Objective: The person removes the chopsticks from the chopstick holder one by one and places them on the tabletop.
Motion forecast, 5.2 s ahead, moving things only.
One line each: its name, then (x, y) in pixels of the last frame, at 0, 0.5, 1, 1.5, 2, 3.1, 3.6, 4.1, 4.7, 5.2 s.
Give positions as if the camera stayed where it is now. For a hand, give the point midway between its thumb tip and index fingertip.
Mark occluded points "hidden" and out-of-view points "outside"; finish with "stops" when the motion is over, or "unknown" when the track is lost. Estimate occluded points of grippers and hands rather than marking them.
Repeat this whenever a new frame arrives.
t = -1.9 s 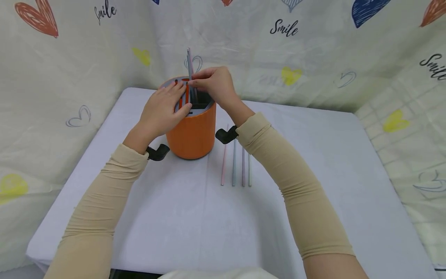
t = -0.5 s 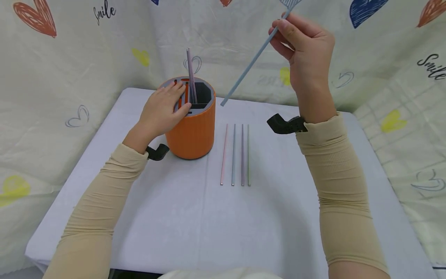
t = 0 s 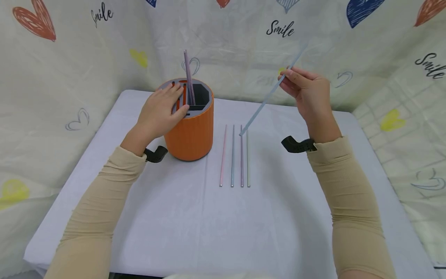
light blue chopstick: (274, 89) (275, 115) (269, 136) (262, 149) (258, 154) (258, 156) stops
right hand: (292, 69) (290, 97) (280, 115) (269, 130) (263, 136) (263, 138) (264, 126) (245, 101) (220, 70) (202, 65)

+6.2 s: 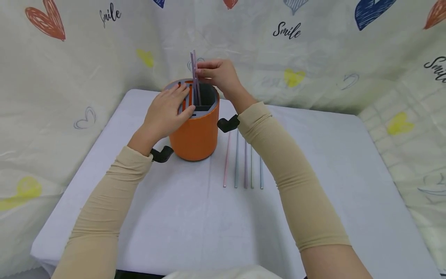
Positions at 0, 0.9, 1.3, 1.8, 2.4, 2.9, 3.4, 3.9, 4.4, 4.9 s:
pink chopstick: (197, 78) (244, 44) (282, 93) (278, 139) (272, 152) (269, 157) (266, 159) (266, 168) stops
right hand: (202, 66) (275, 1) (300, 59) (288, 109) (279, 127) (275, 134) (275, 134) (257, 92) (221, 77) (203, 72)

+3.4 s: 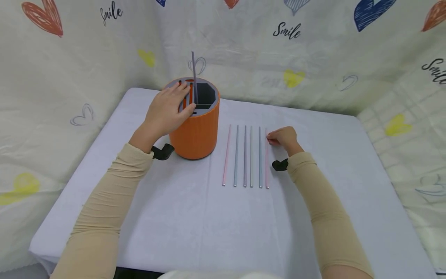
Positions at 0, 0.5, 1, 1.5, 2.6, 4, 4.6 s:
purple chopstick: (194, 78) (194, 78) (194, 78) (195, 78) (206, 67) (269, 68) (288, 119)
right hand: (275, 134) (257, 92) (221, 76) (204, 71) (210, 51) (287, 31) (299, 92)

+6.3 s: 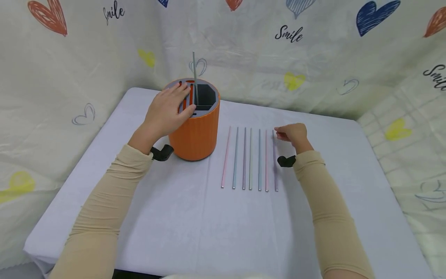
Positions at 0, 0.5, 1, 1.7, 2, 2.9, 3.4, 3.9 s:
purple chopstick: (275, 160) (279, 175) stops
pale green chopstick: (196, 79) (196, 79) (196, 79) (195, 78) (201, 65) (277, 82) (293, 141) (288, 154)
right hand: (282, 128) (250, 87) (212, 70) (199, 69) (206, 50) (296, 45) (301, 114) (294, 129)

